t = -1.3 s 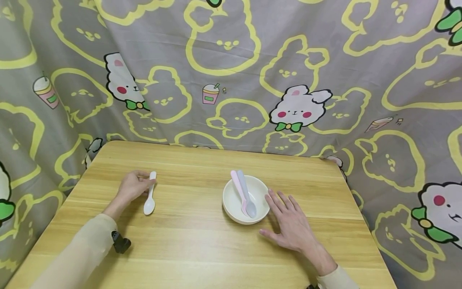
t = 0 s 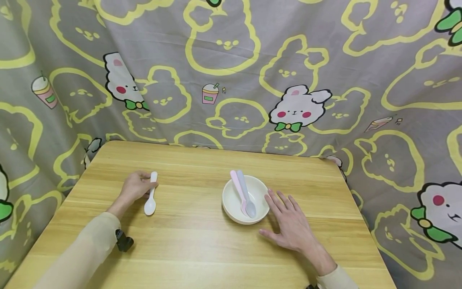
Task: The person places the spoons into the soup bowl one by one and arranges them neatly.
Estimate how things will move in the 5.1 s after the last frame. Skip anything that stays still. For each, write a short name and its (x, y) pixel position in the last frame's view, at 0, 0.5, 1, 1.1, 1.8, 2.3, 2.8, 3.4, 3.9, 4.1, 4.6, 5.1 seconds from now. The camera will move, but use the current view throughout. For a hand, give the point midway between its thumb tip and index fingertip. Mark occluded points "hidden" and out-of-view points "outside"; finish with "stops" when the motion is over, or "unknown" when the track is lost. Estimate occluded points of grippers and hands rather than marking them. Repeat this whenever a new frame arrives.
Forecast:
white plastic spoon: (152, 193) (152, 194) (153, 194) (153, 194) (160, 194) (170, 193) (180, 191) (192, 190) (202, 191) (203, 190) (209, 187) (217, 184)
left hand: (151, 182) (152, 182) (153, 182) (153, 182) (161, 181) (170, 179) (180, 177) (190, 176) (199, 176) (201, 176) (207, 173) (213, 170)

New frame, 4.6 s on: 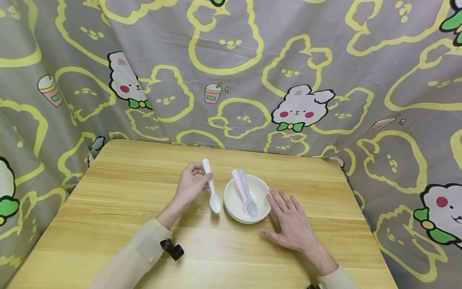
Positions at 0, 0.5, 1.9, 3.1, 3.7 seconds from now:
white plastic spoon: (212, 186) (219, 183) (227, 185) (234, 189) hidden
left hand: (209, 173) (215, 169) (224, 175) (230, 180) unknown

